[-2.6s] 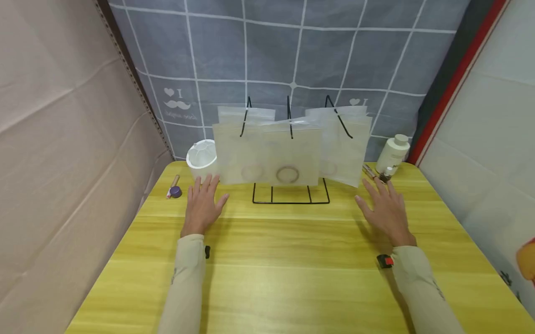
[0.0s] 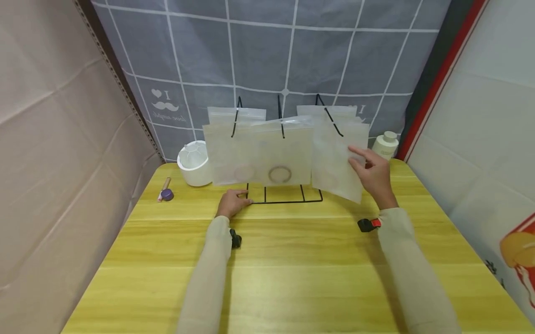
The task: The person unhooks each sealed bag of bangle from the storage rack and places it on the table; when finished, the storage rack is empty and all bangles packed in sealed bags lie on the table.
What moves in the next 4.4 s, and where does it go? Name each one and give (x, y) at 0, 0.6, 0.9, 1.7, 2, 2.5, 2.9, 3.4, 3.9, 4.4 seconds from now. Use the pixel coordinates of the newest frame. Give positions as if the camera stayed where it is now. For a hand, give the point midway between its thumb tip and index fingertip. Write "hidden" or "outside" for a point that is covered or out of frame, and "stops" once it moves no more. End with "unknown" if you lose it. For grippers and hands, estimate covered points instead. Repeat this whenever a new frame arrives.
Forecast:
sealed bag with pink bangle: (338, 161) (358, 174) (394, 197) (425, 237) (426, 237) (424, 238) (440, 244) stops
sealed bag with pale pink bangle: (326, 112) (326, 112) (326, 112) (326, 112) (326, 112) (326, 112) (326, 112) (326, 112) (318, 141) (319, 143)
right hand: (351, 153) (378, 171) (419, 187) (438, 224) (439, 226) (440, 227) (434, 206) (351, 146) (334, 139) (335, 141)

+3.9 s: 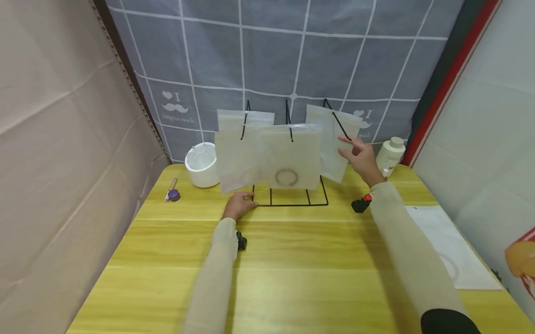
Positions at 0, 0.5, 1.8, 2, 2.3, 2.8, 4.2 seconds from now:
sealed bag with pale pink bangle: (332, 143) (334, 146) (358, 171) (367, 175) (379, 214) (383, 243) (381, 242)
right hand: (341, 143) (343, 144) (372, 166) (385, 172) (394, 201) (389, 229) (391, 225)

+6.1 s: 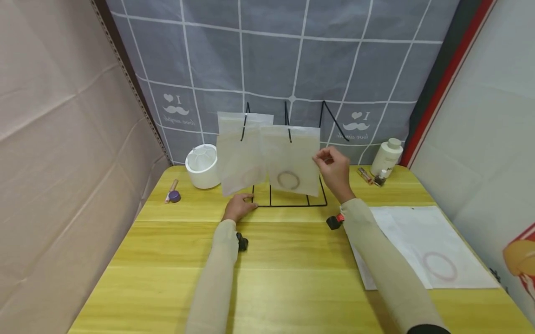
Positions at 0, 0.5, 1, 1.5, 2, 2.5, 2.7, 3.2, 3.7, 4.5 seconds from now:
sealed bag with brown bangle: (291, 160) (291, 161) (288, 161) (290, 170) (297, 179) (316, 225) (332, 250) stops
right hand: (316, 156) (315, 156) (305, 155) (306, 162) (312, 171) (335, 205) (339, 224) (341, 232) (341, 234) (338, 192)

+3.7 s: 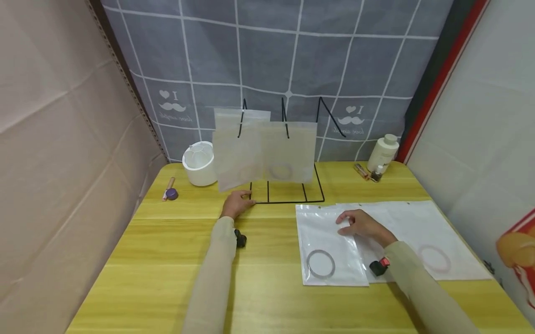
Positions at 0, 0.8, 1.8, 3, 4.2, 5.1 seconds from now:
sealed bag with gray-purple bangle: (288, 153) (288, 153) (287, 157) (294, 171) (277, 247) (272, 243)
right hand: (339, 229) (335, 188) (303, 150) (307, 165) (289, 229) (307, 204)

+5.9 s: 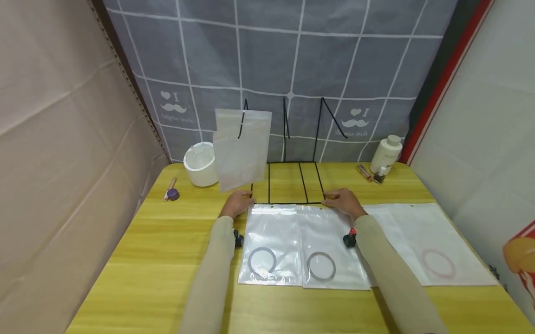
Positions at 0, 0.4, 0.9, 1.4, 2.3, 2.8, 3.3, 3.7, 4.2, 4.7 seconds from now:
sealed bag with mauve bangle: (240, 159) (240, 159) (240, 158) (241, 160) (236, 172) (230, 191) (218, 244) stops
left hand: (252, 196) (235, 184) (223, 156) (226, 147) (220, 161) (208, 178) (202, 221) (208, 229) (208, 230) (205, 234)

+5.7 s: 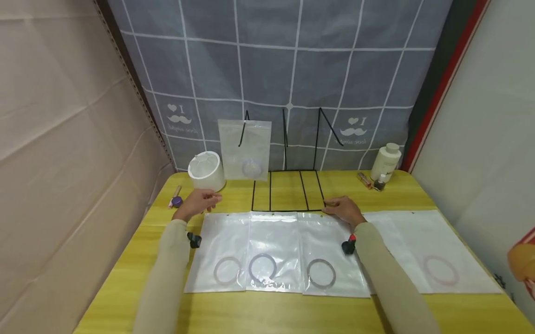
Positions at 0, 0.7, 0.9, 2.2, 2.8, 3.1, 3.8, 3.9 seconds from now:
sealed bag with lavender bangle: (245, 150) (242, 150) (243, 151) (245, 170) (244, 181) (217, 204) (174, 257) (176, 253)
left hand: (219, 200) (231, 151) (234, 151) (226, 165) (217, 178) (195, 198) (161, 245) (162, 243)

